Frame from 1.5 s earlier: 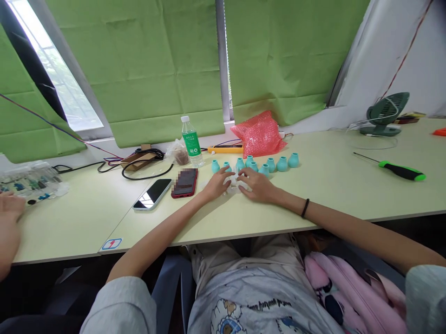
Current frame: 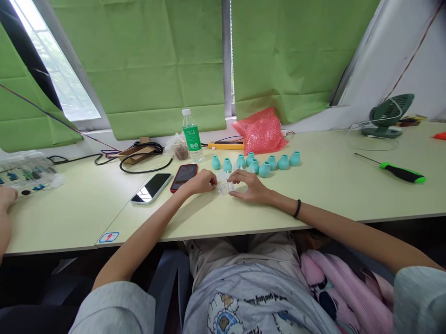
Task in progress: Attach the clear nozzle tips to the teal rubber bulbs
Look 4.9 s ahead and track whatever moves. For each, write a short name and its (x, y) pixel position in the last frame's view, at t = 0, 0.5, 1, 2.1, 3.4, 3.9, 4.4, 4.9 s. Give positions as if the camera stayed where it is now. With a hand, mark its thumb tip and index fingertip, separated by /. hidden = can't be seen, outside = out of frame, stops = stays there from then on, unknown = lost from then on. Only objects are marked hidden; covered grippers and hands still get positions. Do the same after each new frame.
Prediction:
clear nozzle tip: (231, 186) (229, 180) stops
left hand: (214, 186)/(218, 187) (224, 182)/(226, 177) (225, 182)/(227, 177) (225, 180)/(226, 174) (230, 180)/(232, 177) (225, 174)/(227, 168) (227, 179)/(231, 178) (225, 175)/(231, 178)
right hand: (232, 193)/(227, 183) (234, 187)/(231, 176) (235, 187)/(232, 176) (236, 182)/(234, 174) (239, 175)/(237, 173) (236, 182)/(233, 168) (235, 186)/(229, 172) (235, 185)/(231, 171)

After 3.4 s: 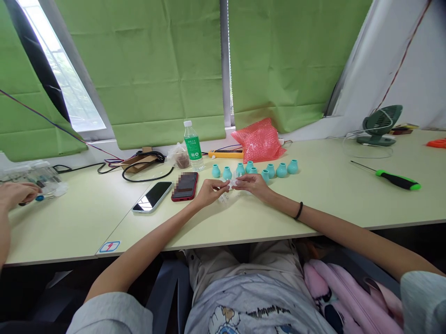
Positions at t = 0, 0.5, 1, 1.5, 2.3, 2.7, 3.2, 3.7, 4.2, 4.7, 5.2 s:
teal rubber bulb: (265, 176) (265, 176) (265, 176) (265, 176) (265, 176) (264, 175) (245, 184) (244, 187) (245, 188) (244, 189) (246, 185)
left hand: (230, 188)/(232, 185) (225, 182)/(228, 177) (227, 187)/(231, 186) (225, 183)/(231, 186) (223, 178)/(226, 177) (222, 176)/(223, 180) (226, 185)/(228, 179) (231, 191)/(234, 186) (233, 194)/(236, 190) (232, 190)/(234, 183) (222, 186)/(224, 182)
right hand: (239, 184)/(237, 181) (236, 191)/(233, 177) (235, 194)/(229, 181) (235, 193)/(231, 180) (259, 167)/(269, 164) (260, 174)/(268, 172) (242, 187)/(239, 181) (242, 191)/(239, 188) (241, 198)/(239, 196) (235, 196)/(237, 195) (236, 181)/(238, 186)

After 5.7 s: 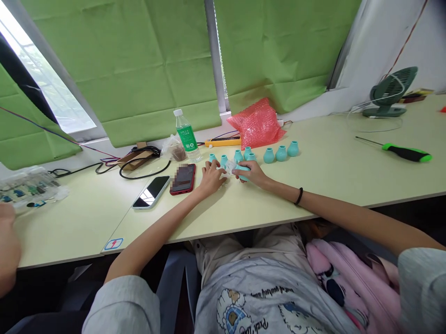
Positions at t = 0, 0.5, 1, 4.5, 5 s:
teal rubber bulb: (243, 171) (244, 169) (245, 170) hidden (306, 149)
clear nozzle tip: (232, 167) (232, 170) (232, 171) hidden (312, 135)
left hand: (227, 178)/(227, 173) (228, 176)/(227, 171) (222, 170)/(224, 171) unknown

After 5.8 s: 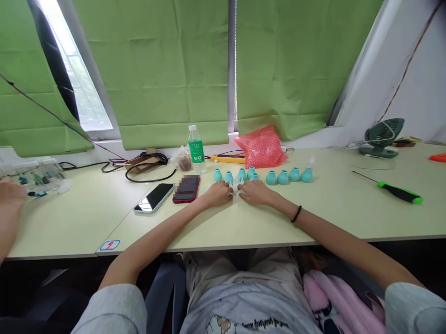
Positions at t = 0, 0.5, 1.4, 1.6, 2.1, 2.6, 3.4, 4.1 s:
clear nozzle tip: hidden (243, 193) (237, 187) stops
left hand: (231, 197)/(232, 194) (229, 202)/(231, 201) (233, 190)/(234, 187) (233, 190)/(234, 187) (233, 190)/(234, 186) (231, 188)/(235, 186) (235, 188)/(235, 183) (235, 189)/(237, 181)

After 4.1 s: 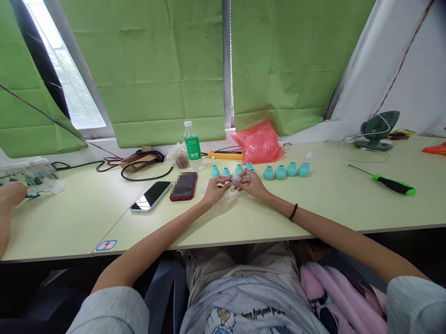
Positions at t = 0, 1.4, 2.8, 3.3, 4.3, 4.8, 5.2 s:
teal rubber bulb: (252, 171) (252, 171) (252, 171) (252, 171) (246, 167) (225, 182) (223, 183)
clear nozzle tip: (235, 181) (235, 178) (248, 163) (255, 165) (254, 159) (237, 173) (236, 179)
left hand: (233, 185)/(234, 177) (228, 177)/(233, 176) (234, 190)/(233, 177) (225, 196)/(229, 197) (231, 183)/(231, 174) (234, 186)/(232, 174) (235, 187)/(232, 179)
right hand: (235, 183)/(241, 180) (235, 184)/(233, 177) (246, 168)/(247, 165) (253, 167)/(256, 164) (251, 163)/(255, 159) (237, 177)/(238, 174) (236, 184)/(235, 178)

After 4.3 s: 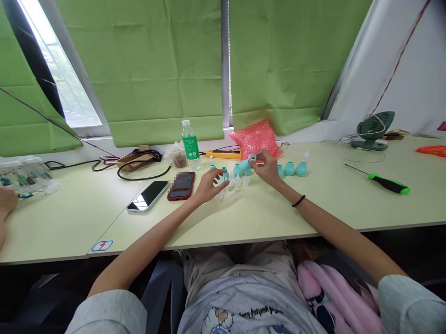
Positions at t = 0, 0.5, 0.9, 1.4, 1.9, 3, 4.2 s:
teal rubber bulb: (244, 166) (223, 181) (221, 182) (223, 185) (224, 187) (226, 191) (217, 180)
clear nozzle tip: (252, 159) (235, 173) (234, 179) (234, 181) (233, 183) (237, 191) (224, 177)
left hand: (229, 183)/(229, 174) (232, 186)/(230, 173) (233, 187)/(230, 179) (235, 188)/(230, 184) (235, 191)/(230, 184) (238, 199)/(234, 198) (226, 179)/(227, 178)
right hand: (249, 163)/(253, 158) (235, 177)/(236, 174) (235, 183)/(233, 177) (234, 185)/(231, 183) (233, 180)/(239, 190) (235, 185)/(242, 199) (234, 187)/(232, 183)

